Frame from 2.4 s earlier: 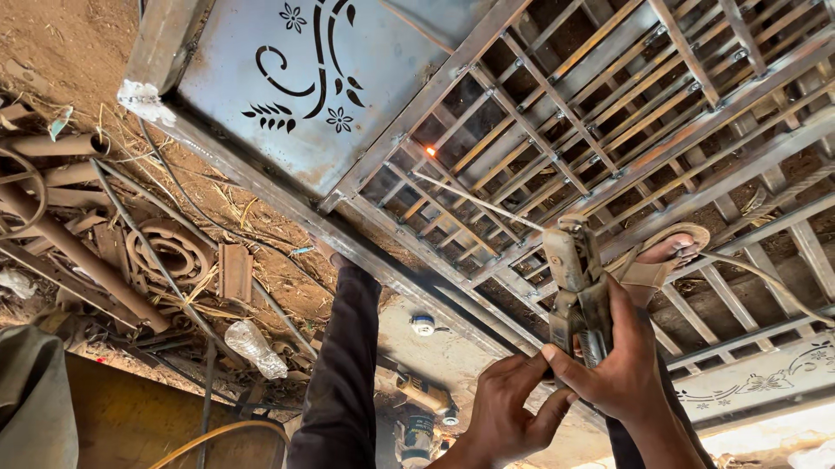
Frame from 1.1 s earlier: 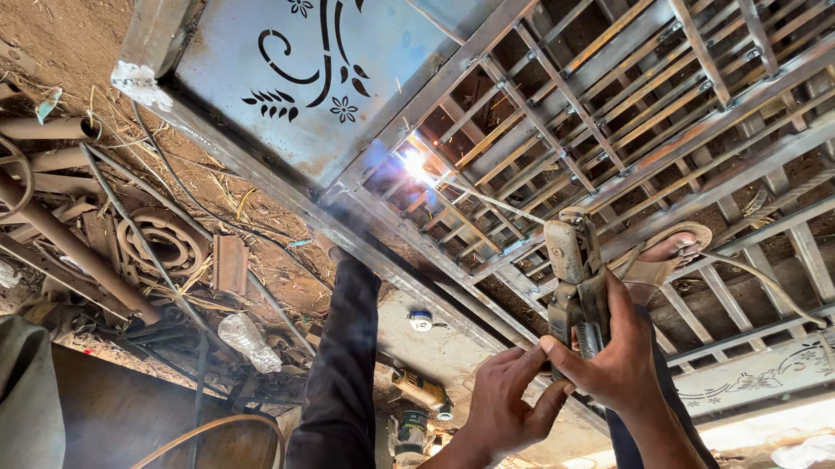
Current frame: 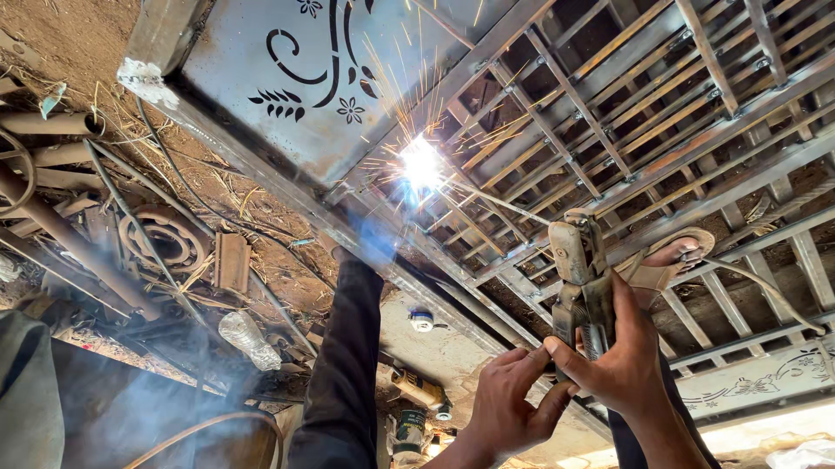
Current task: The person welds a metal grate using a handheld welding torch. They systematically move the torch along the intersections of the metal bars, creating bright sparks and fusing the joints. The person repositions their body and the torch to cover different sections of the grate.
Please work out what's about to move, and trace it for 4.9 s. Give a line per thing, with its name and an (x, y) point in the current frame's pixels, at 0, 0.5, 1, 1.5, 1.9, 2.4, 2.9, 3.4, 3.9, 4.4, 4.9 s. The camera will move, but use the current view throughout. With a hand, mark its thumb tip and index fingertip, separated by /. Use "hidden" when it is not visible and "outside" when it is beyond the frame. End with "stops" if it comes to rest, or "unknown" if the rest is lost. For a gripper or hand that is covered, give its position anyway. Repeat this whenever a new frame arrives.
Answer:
welding electrode holder with rod: (582, 284) (607, 293) (587, 330) (525, 371) (593, 344) (596, 334) stops
left hand: (576, 391)/(564, 355) (596, 409)/(582, 373) (592, 421)/(576, 392) (553, 433)/(552, 399) (559, 426)/(552, 394) (571, 430)/(563, 395) stops
right hand: (554, 342)/(595, 265) (578, 355)/(617, 284) (569, 387)/(603, 315) (528, 409)/(541, 343) (566, 401)/(598, 324) (568, 373)/(585, 305) (572, 371)/(593, 303) stops

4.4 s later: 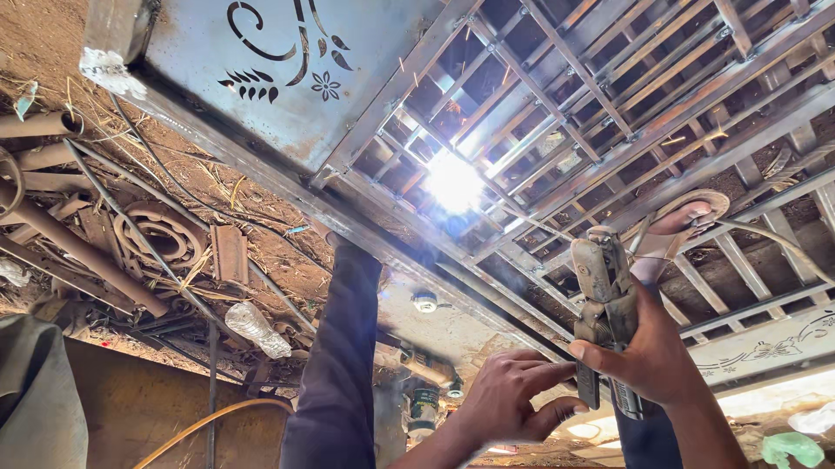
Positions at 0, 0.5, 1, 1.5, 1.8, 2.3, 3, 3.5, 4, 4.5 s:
welding electrode holder with rod: (607, 307) (606, 307) (635, 307) (631, 304) (628, 302) (631, 301) (632, 301) (629, 299) (627, 298) (635, 306)
left hand: (584, 415)/(574, 375) (584, 412)/(573, 373) (587, 426)/(590, 374) (587, 435)/(587, 361) (586, 433)/(582, 357) (589, 435)/(586, 357) (586, 434)/(588, 358) (586, 432)/(586, 353) (582, 431)/(582, 350) (589, 435)/(594, 365)
right hand: (580, 347)/(599, 280) (580, 348)/(596, 279) (602, 351)/(616, 286) (603, 339)/(615, 276) (600, 337)/(613, 277) (602, 335)/(615, 279) (606, 337)/(616, 279) (603, 334)/(614, 279) (601, 330)/(615, 278) (602, 340)/(611, 283)

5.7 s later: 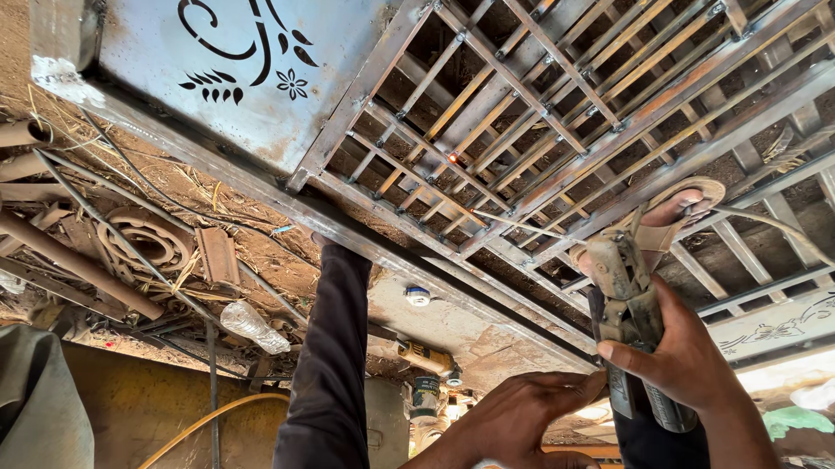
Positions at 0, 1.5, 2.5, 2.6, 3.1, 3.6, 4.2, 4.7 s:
welding electrode holder with rod: (630, 317) (511, 321) (588, 318) (599, 316) (608, 309) (604, 303) (613, 289) (561, 313)
left hand: outside/(595, 380) (529, 401)/(524, 383) (530, 404)/(516, 365) (562, 401)/(540, 356) (594, 383)/(576, 349) (588, 376)/(570, 345) (599, 376)/(582, 345) (565, 372)/(550, 351)
right hand: (607, 350)/(624, 282) (507, 365)/(534, 303) (559, 346)/(588, 292) (565, 341)/(593, 281) (581, 332)/(603, 275) (577, 326)/(599, 275) (595, 308)/(601, 267) (537, 348)/(560, 298)

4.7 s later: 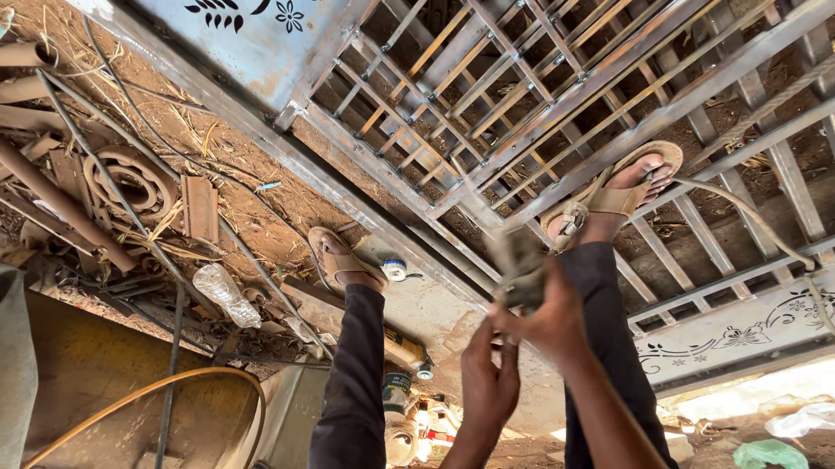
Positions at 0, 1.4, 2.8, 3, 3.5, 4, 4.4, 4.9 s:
welding electrode holder with rod: (521, 276) (566, 266) (567, 265) (569, 264) (575, 264) (580, 260) stops
left hand: (518, 333)/(507, 314) (549, 329)/(530, 297) (547, 326)/(530, 296) (549, 325)/(528, 292) (546, 322)/(534, 293) (554, 324)/(539, 292) stops
right hand: (494, 307)/(522, 263) (540, 285)/(563, 242) (540, 283)/(560, 257) (540, 282)/(559, 257) (544, 286)/(567, 248) (549, 279)/(571, 245) (554, 280)/(576, 241) (551, 281)/(577, 242)

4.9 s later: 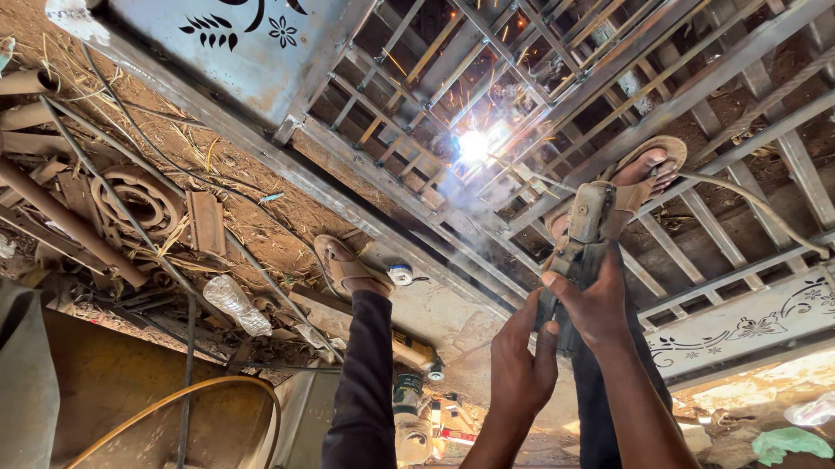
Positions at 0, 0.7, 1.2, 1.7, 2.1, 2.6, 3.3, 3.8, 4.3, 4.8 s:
welding electrode holder with rod: (581, 254) (577, 251) (579, 250) (579, 248) (544, 264) (422, 288) (422, 272) (423, 269) stops
left hand: (558, 321)/(539, 288) (552, 320)/(534, 290) (554, 318)/(540, 287) (553, 320)/(535, 287) (518, 324)/(511, 300) (445, 328)/(447, 302) (450, 314)/(455, 288) (453, 314)/(459, 288) stops
right hand: (550, 277)/(574, 237) (548, 273)/(570, 240) (549, 272)/(571, 236) (550, 271)/(571, 239) (506, 303)/(534, 247) (429, 318)/(435, 278) (432, 300)/(441, 261) (436, 299)/(443, 260) stops

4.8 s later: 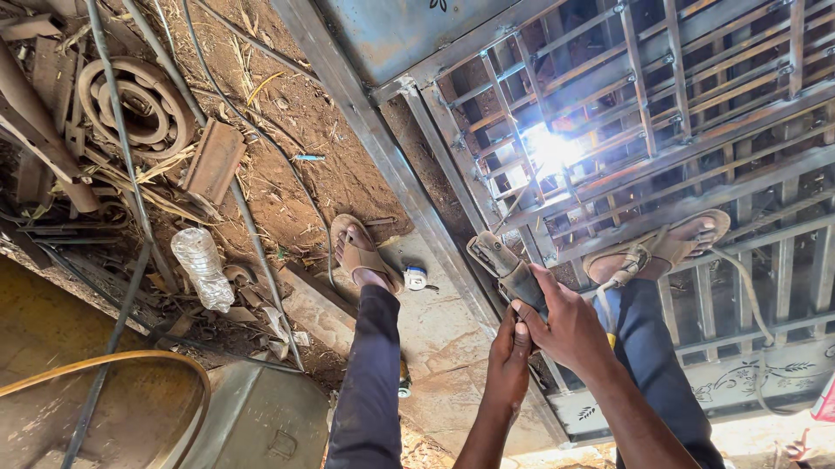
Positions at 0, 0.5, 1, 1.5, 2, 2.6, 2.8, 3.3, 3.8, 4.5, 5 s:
welding electrode holder with rod: (509, 270) (508, 267) (510, 266) (511, 265) (494, 284) (494, 284) (496, 284) (497, 281) stops
right hand: (516, 302)/(530, 263) (515, 302)/(532, 261) (518, 300)/(535, 258) (519, 300)/(534, 259) (508, 318)/(519, 274) (508, 314)/(519, 273) (509, 314)/(520, 273) (510, 312)/(521, 270) stops

